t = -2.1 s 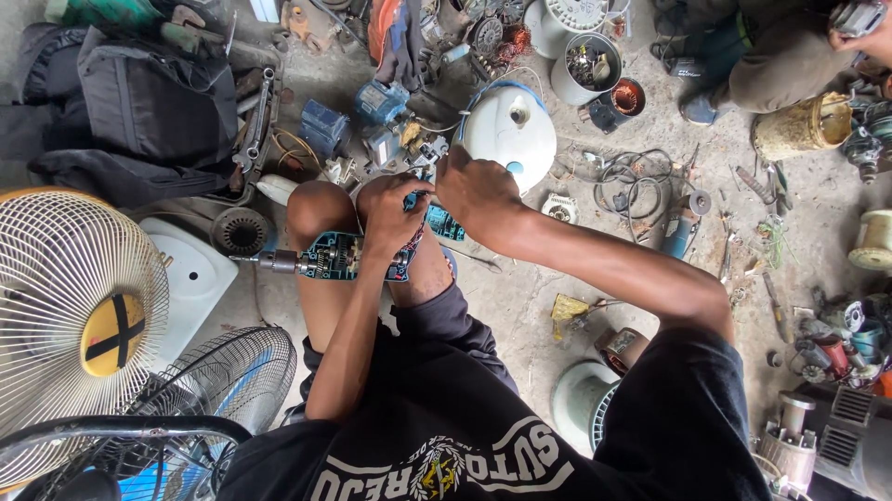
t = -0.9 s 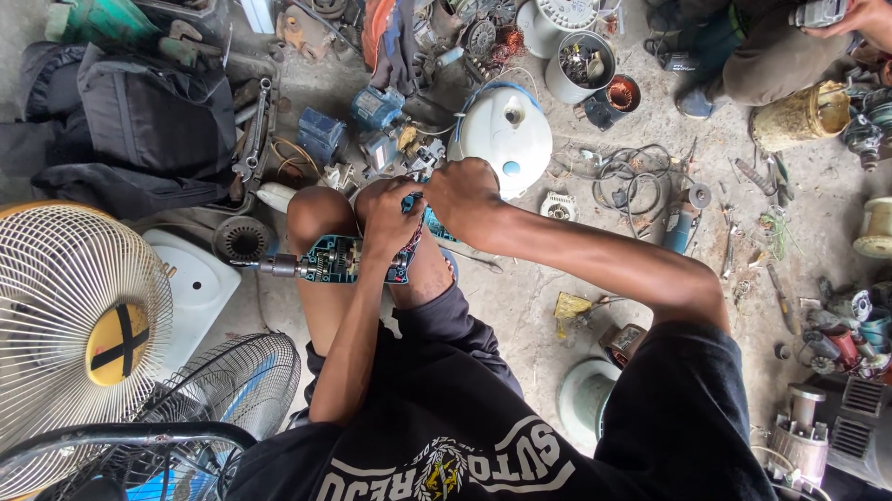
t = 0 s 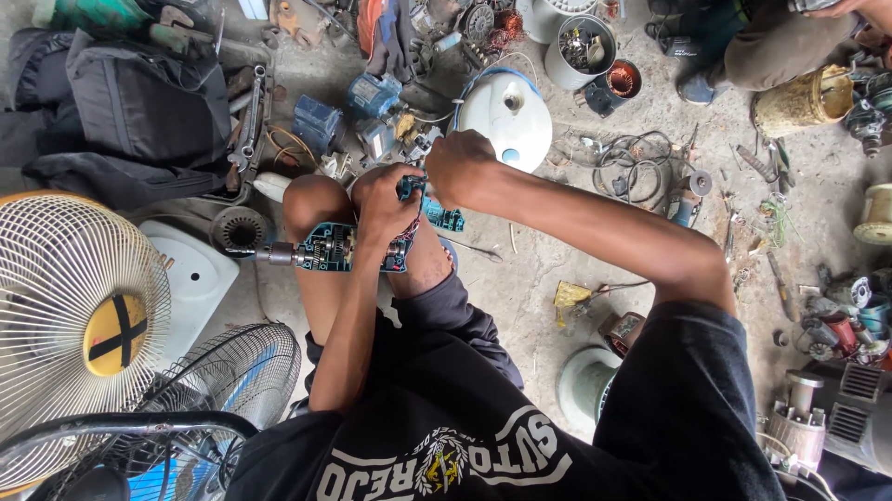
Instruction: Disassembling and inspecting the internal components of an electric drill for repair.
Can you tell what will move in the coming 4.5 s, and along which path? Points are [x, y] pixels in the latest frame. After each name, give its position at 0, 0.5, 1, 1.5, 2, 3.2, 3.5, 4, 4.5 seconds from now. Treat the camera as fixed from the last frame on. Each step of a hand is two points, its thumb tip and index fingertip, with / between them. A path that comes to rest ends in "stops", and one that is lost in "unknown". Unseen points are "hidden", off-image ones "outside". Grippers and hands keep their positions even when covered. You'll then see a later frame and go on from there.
green-handled screwdriver: hidden [423, 184] [437, 183] [448, 177] [461, 173] [454, 175] [443, 180] [468, 187] [452, 189]
left hand: [421, 191]/[423, 176] [410, 195]/[413, 169] [418, 205]/[420, 175] [419, 185]/[425, 171] [428, 189]/[434, 176] [430, 189]/[433, 178] [430, 191]/[437, 183] [429, 188]/[436, 177] [436, 193]/[443, 179]
right hand: [440, 183]/[452, 176] [451, 179]/[453, 190] [470, 175]/[469, 178] [484, 205]/[451, 147] [462, 169]/[491, 173] [493, 189]/[449, 145] [475, 184]/[471, 185] [472, 228]/[480, 174] [481, 198]/[483, 195]

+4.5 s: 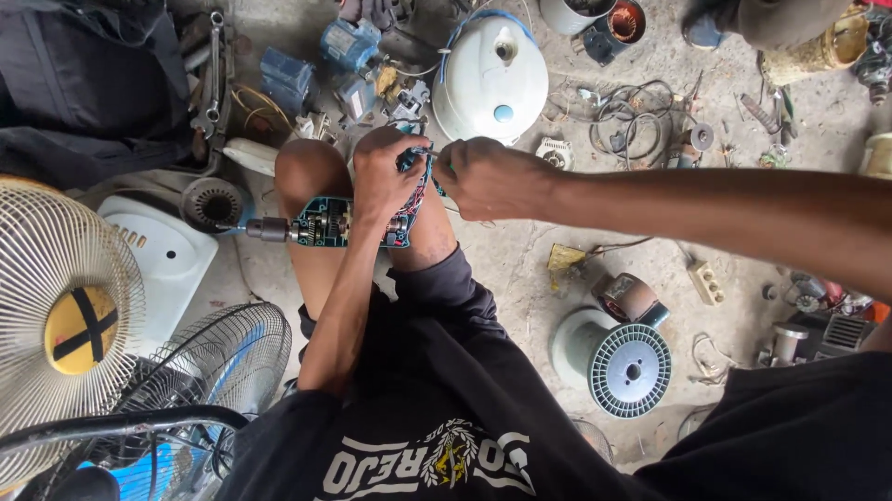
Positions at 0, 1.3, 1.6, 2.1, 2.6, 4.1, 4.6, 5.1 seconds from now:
green-handled screwdriver: [440, 159] [458, 146] [449, 151] [411, 147] [410, 149] [417, 138] [410, 143] [412, 146]
left hand: [423, 161]/[430, 145] [412, 155]/[413, 142] [412, 158]/[415, 145] [410, 161]/[410, 153] [406, 156]/[406, 144] [416, 147]/[401, 139] stops
right hand: [474, 168]/[476, 164] [491, 169]/[450, 145] [485, 173]/[443, 150] [445, 148]/[444, 151] [444, 158]/[455, 162] [433, 161]/[450, 133] [441, 134]/[443, 138] [451, 133]/[463, 146]

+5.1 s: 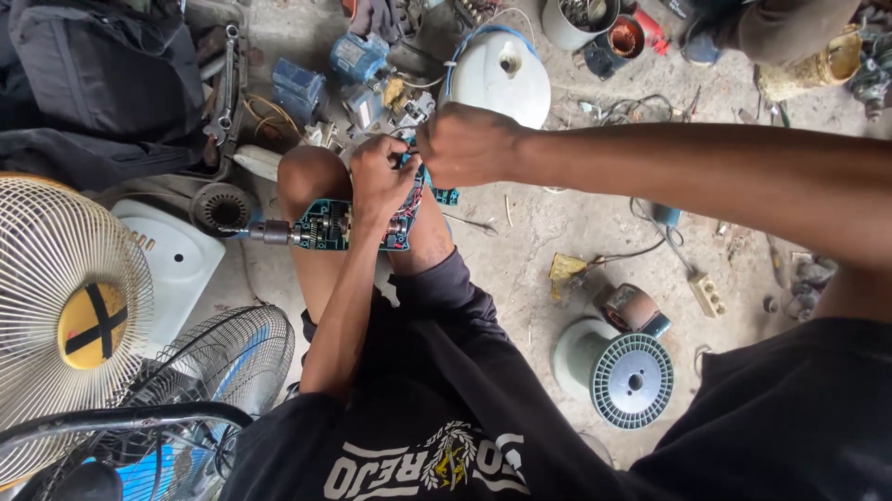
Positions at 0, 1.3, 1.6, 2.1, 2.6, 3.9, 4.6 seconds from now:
opened teal electric drill: [336, 225] [331, 223] [336, 223] [338, 224] [338, 224] [340, 218] [344, 266]
green-handled screwdriver: [417, 150] [424, 144] [450, 145] [445, 152] hidden [496, 211] [466, 242]
left hand: [415, 158]/[404, 149] [413, 152]/[406, 139] [421, 158]/[428, 150] [425, 163]/[430, 150] [417, 167]/[425, 151] [425, 177]/[424, 139] [427, 219]/[430, 190]
right hand: [455, 139]/[466, 151] [434, 143]/[461, 157] [466, 147]/[490, 154] [473, 155]/[485, 163] [451, 172]/[467, 157] [493, 217]/[493, 195] [465, 196]/[473, 181]

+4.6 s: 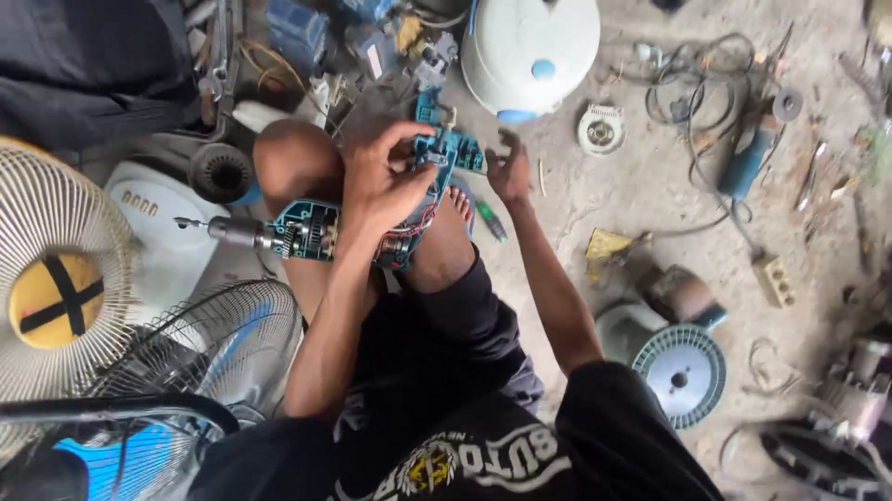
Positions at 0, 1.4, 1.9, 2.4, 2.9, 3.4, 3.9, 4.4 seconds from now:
opened teal electric drill: [326, 232] [338, 191] [321, 179] [313, 178] [327, 184] stops
left hand: [432, 173]/[435, 133] [374, 204]/[301, 144] [348, 187]/[272, 136] [344, 191]/[267, 138] [363, 200]/[287, 145] [362, 202]/[286, 150] [360, 195]/[286, 143] [355, 196]/[279, 142]
right hand: [491, 150]/[501, 131] [450, 225]/[443, 216] [367, 254]/[372, 197] [354, 251]/[365, 194] [363, 247]/[379, 196] [364, 250]/[378, 196] [362, 244]/[375, 195] [373, 235]/[380, 194]

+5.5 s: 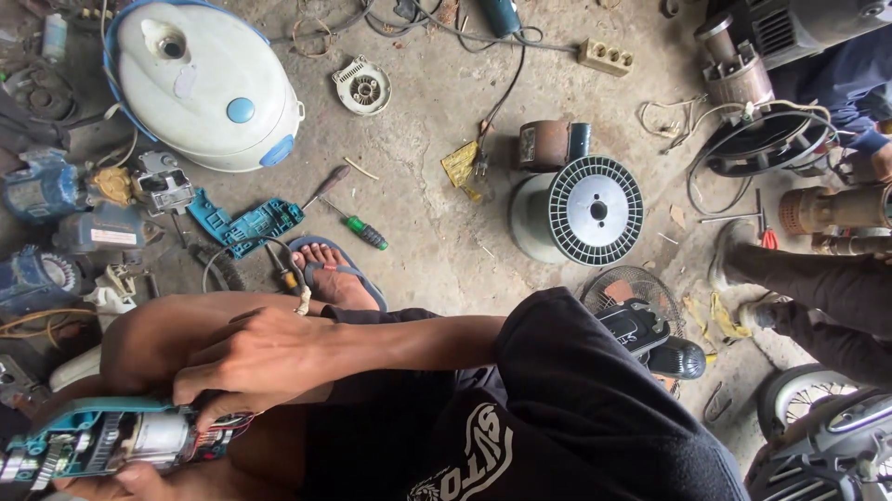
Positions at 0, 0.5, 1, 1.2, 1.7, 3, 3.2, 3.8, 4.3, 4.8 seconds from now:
opened teal electric drill: [139, 436] [136, 452] [121, 469] [107, 475] [111, 486] [120, 484] [117, 488] [113, 490] [115, 497] outside
right hand: [206, 426]/[197, 394] [209, 444]/[155, 396] [193, 447]/[163, 443] [183, 450]/[157, 442] [160, 469]/[147, 441] [168, 467]/[167, 439] [163, 476]/[134, 451] [171, 464]/[135, 446] [158, 475]/[137, 458] [156, 477]/[125, 444]

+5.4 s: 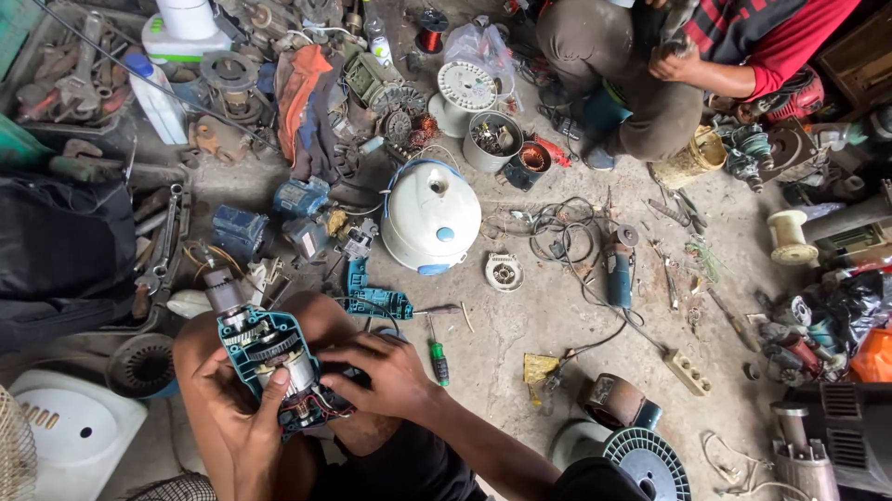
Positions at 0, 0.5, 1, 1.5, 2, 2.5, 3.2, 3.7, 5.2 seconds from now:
teal drill housing half: [371, 299] [371, 299] [371, 299] [371, 299] [371, 299] [371, 299] [371, 299] [371, 299] [430, 251]
left hand: [281, 376]/[232, 354] [283, 377]/[228, 355] [282, 378]/[226, 356] [287, 376]/[232, 354] [287, 372]/[235, 353] [281, 366]/[232, 351] [279, 365]/[229, 348] [283, 353]/[241, 338] [270, 358]/[227, 343]
right hand: [326, 382]/[321, 352] [323, 382]/[317, 359] [322, 385]/[321, 360] [325, 383]/[327, 356] [332, 377]/[324, 352] [320, 428]/[336, 361] [325, 426]/[329, 356] [386, 301]/[393, 276] [440, 308]/[466, 272]

